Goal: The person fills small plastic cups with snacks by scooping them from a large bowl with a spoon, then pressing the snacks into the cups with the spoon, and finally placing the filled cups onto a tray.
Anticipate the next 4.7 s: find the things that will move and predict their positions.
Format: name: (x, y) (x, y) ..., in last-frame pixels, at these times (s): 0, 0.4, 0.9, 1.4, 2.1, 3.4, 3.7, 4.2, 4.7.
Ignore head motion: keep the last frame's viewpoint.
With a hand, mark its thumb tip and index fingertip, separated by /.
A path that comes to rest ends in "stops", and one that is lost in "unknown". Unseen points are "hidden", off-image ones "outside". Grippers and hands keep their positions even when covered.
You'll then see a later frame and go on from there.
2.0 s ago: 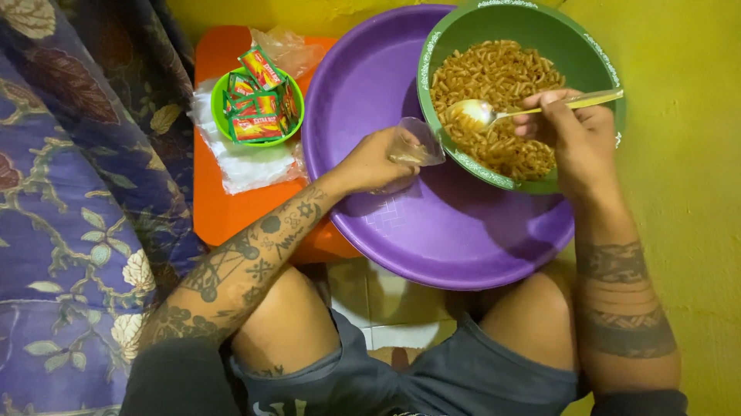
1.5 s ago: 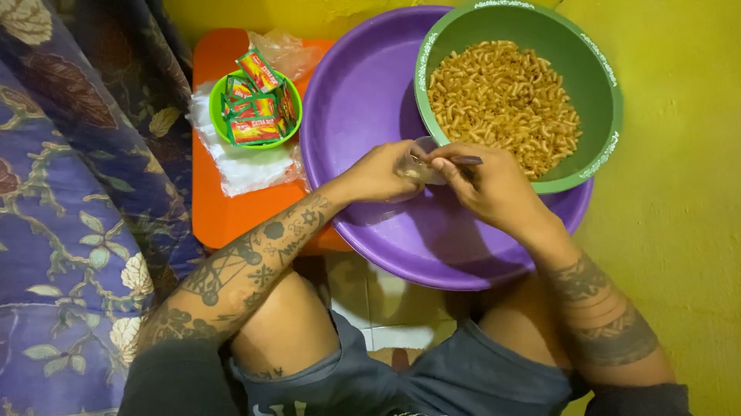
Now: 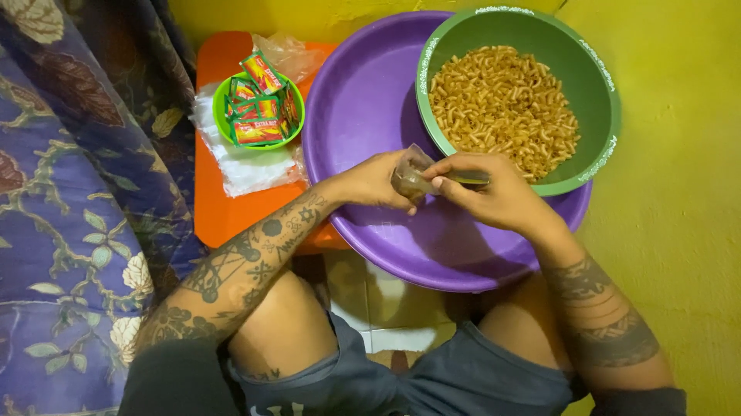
left hand: (420, 217)/(432, 169) (418, 205)/(431, 170) (417, 199)/(424, 172) stops
right hand: (439, 185)/(428, 178) (438, 183)/(429, 174) (441, 176)/(432, 171) (447, 170)/(438, 164) (440, 183)/(426, 178) (445, 169)/(432, 165) (449, 162)/(443, 154) (444, 173)/(441, 163) (447, 166)/(441, 162)

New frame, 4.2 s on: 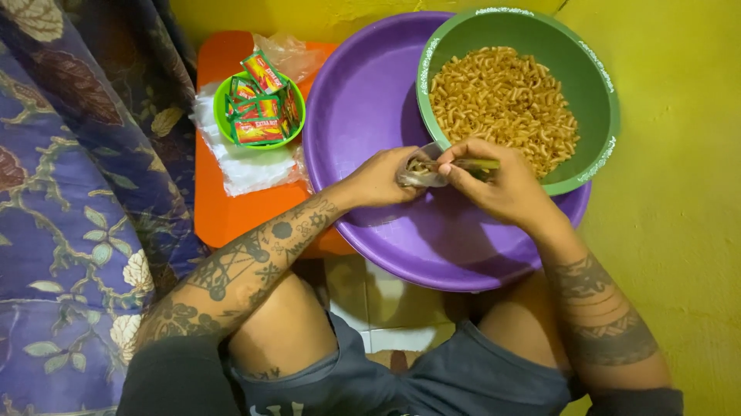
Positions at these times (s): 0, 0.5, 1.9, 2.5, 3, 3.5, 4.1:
right hand: (445, 173)/(442, 163) (448, 166)/(442, 162) (452, 166)/(442, 161) (445, 176)/(435, 169) (441, 176)/(430, 171) (448, 168)/(436, 165) (446, 174)/(433, 172)

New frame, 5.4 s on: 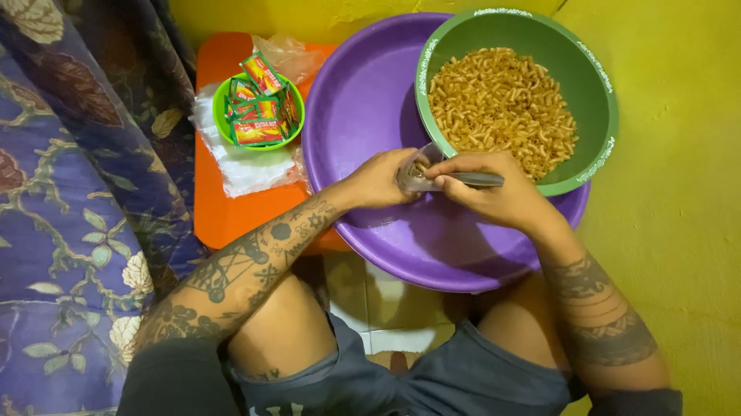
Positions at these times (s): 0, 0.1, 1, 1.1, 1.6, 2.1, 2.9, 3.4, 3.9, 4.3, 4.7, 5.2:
small clear plastic bag: (418, 171) (421, 170) (423, 171) (419, 171) (418, 171) (421, 170) (422, 172) (423, 161) (382, 121) (360, 98) (363, 98) (369, 103)
metal spoon: (454, 177) (459, 172) (457, 168) (452, 173) (447, 174) (455, 168) (459, 168) (527, 116) (529, 118) (581, 100) (554, 107) (574, 107)
left hand: (417, 199)/(424, 169) (418, 199)/(424, 170) (414, 196)/(424, 171) (414, 197)/(424, 170) (417, 197)/(425, 171) (416, 197)/(425, 172) (419, 198)/(427, 172) (416, 192)/(424, 161) (383, 147)/(380, 119) (370, 125)/(362, 100) (371, 124)/(358, 97) (375, 131)/(368, 106)
right hand: (443, 185)/(432, 176) (448, 177)/(435, 168) (446, 170)/(438, 166) (441, 177)/(432, 171) (438, 179)/(429, 172) (444, 172)/(434, 164) (445, 169)/(435, 161) (535, 99)/(509, 105) (529, 119)/(528, 121) (589, 97)/(585, 96) (552, 103)/(548, 101) (585, 90)/(565, 101)

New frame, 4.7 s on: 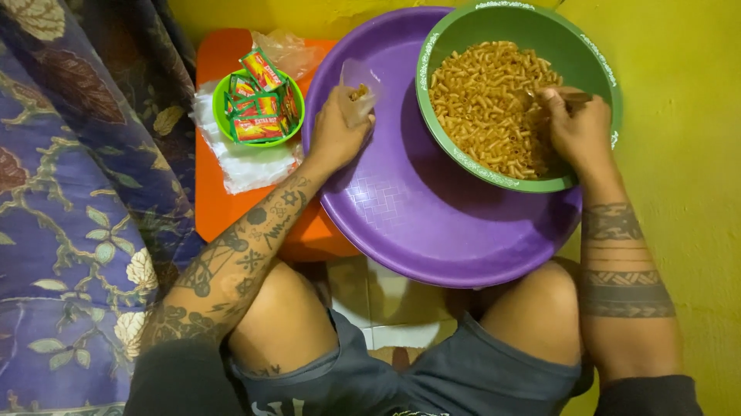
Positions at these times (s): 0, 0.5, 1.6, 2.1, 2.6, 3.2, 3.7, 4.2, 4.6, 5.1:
small clear plastic bag: (359, 94) (365, 98) (417, 157) stops
metal spoon: (550, 99) (570, 99) (448, 151) (450, 143) (442, 157) (455, 145) (458, 144) (452, 152) (450, 155) (444, 156)
left hand: (368, 120)/(354, 93) (371, 126)/(364, 101) (419, 189)/(415, 159) (421, 187)/(422, 145) (417, 190)/(422, 156) stops
right hand: (548, 95)/(545, 94) (581, 81)/(561, 93) (447, 152)/(445, 140) (462, 147)/(453, 136) (453, 165)/(440, 162) (464, 152)/(453, 138) (471, 150)/(463, 141) (459, 157)/(452, 149) (450, 160)/(443, 155) (449, 163)/(443, 159)

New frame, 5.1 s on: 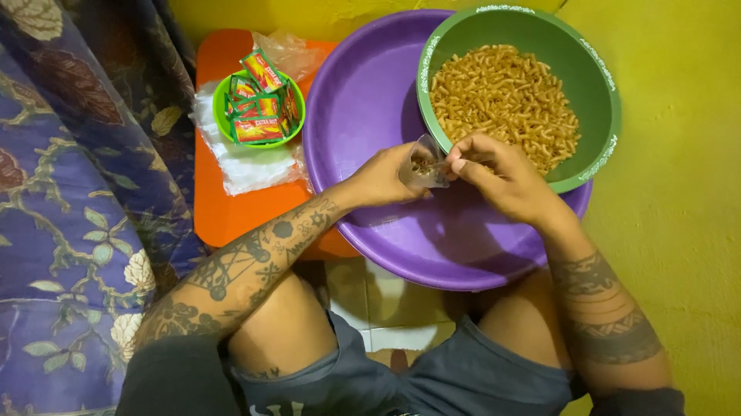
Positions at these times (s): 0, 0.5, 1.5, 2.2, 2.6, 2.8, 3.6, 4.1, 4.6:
metal spoon: (452, 161) (459, 156) (451, 159) (460, 152) (459, 151) (459, 151) (456, 156) (465, 151) (459, 154)
right hand: (456, 168)/(450, 163) (465, 162)/(457, 153) (457, 168)/(451, 162) (469, 156)/(461, 149) (468, 152)/(462, 148) (467, 157)/(463, 151) (460, 161)/(451, 156) (465, 157)/(459, 151) (459, 158)/(452, 156)

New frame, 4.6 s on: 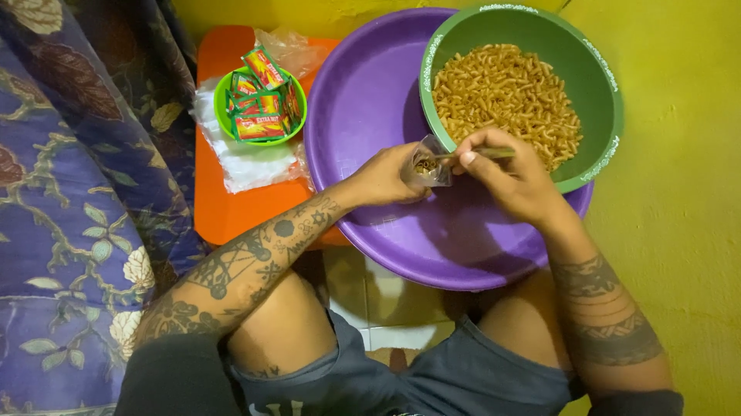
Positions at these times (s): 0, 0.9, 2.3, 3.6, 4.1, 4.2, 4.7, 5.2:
small clear plastic bag: (426, 164) (423, 164) (425, 162) (417, 153) (385, 123) (361, 104) (370, 108) (380, 121)
metal spoon: (461, 155) (454, 161) (457, 155) (520, 116) (531, 116) (550, 112) (571, 111) (591, 108)
left hand: (426, 198)/(433, 163) (422, 195)/(428, 162) (427, 200)/(432, 164) (421, 182)/(428, 153) (374, 140)/(379, 113) (354, 118)/(360, 98) (363, 129)/(362, 108) (377, 139)/(376, 121)
right hand: (460, 159)/(453, 156) (454, 169)/(449, 165) (457, 152)/(447, 151) (539, 99)/(520, 109) (545, 114)/(538, 112) (564, 111)/(560, 107) (589, 95)/(570, 109) (617, 88)/(594, 99)

